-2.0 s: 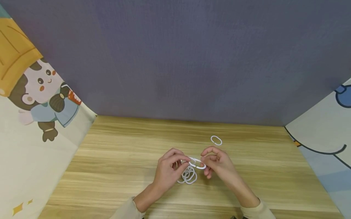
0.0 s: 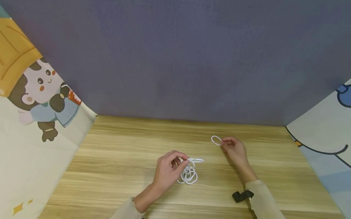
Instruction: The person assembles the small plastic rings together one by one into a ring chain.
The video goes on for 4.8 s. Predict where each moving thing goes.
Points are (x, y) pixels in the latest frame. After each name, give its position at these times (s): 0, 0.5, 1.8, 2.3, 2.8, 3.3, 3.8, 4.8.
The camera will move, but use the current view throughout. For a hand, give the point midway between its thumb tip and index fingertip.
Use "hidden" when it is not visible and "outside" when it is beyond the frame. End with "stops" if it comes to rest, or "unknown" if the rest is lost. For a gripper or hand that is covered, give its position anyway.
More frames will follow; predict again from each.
white plastic ring: (217, 141) (217, 141) (217, 144) (214, 145) (214, 146) (209, 150) (203, 155) (203, 155)
right hand: (224, 143) (223, 140) (222, 143) (220, 146) (220, 149) (215, 154) (209, 159) (209, 158)

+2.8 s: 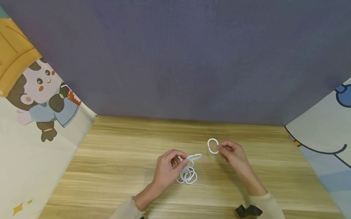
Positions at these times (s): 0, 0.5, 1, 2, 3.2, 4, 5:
white plastic ring chain: (188, 172) (188, 172) (188, 172) (187, 172) (191, 172) (196, 168) (195, 162)
white plastic ring: (213, 146) (208, 149) (202, 154) (203, 154) (211, 161) (222, 147) (230, 142)
left hand: (189, 162) (190, 161) (191, 162) (188, 160) (189, 164) (185, 155) (165, 152)
right hand: (219, 149) (215, 154) (208, 158) (208, 157) (212, 155) (223, 141) (233, 136)

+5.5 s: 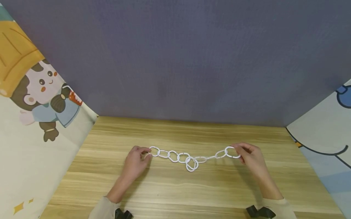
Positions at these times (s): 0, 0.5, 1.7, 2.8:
white plastic ring chain: (191, 161) (190, 156) (188, 151) (184, 145)
left hand: (152, 155) (146, 154) (136, 145) (133, 144)

